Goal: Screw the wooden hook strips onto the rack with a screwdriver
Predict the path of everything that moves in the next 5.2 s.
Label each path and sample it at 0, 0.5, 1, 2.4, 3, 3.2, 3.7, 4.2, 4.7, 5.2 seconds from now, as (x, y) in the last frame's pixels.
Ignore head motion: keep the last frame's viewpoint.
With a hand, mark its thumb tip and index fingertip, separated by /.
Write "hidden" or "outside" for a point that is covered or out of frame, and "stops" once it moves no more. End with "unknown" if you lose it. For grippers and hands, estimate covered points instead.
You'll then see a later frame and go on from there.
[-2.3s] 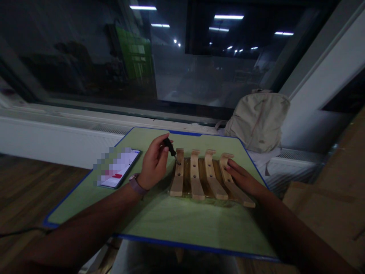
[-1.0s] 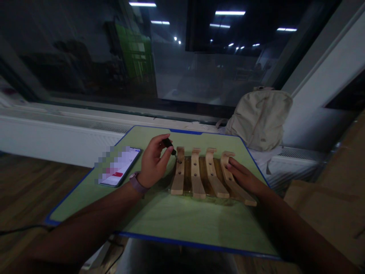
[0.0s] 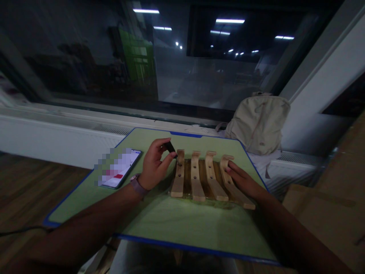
left hand: (174, 153)/(170, 139) (171, 150)/(172, 140) (167, 148)/(169, 135) (173, 152)/(172, 138) (172, 151)/(171, 137) (170, 151)/(169, 135) (171, 151)/(170, 138) (168, 149)/(169, 134) (172, 151)/(172, 140) (168, 148)/(169, 135)

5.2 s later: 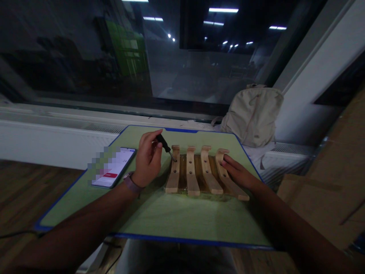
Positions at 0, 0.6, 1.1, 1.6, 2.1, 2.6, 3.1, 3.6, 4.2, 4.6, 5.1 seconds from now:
left hand: (161, 144)/(162, 130) (168, 149)/(166, 134) (163, 146)/(161, 131) (167, 147)/(163, 135) (163, 145)/(161, 129) (163, 146)/(162, 131) (165, 146)/(161, 131) (162, 146)/(162, 129) (164, 147)/(164, 132) (165, 147)/(163, 131) (167, 150)/(164, 135)

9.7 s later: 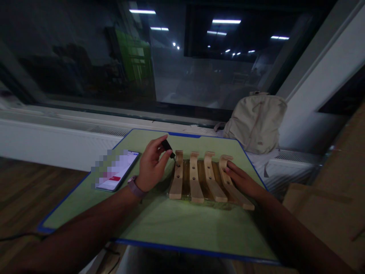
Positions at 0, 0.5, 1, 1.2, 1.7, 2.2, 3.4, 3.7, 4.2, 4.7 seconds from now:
black-handled screwdriver: (169, 150) (169, 150) (170, 149) (169, 152) (169, 150) (169, 151) (168, 150) (166, 149) (162, 151) (169, 158)
left hand: (171, 152)/(167, 136) (171, 152)/(166, 139) (169, 151)/(169, 138) (170, 151)/(169, 139) (169, 151)/(169, 139) (167, 150)/(168, 140) (166, 148)/(164, 136) (163, 147)/(162, 134) (172, 150)/(170, 143) (180, 160)/(181, 155)

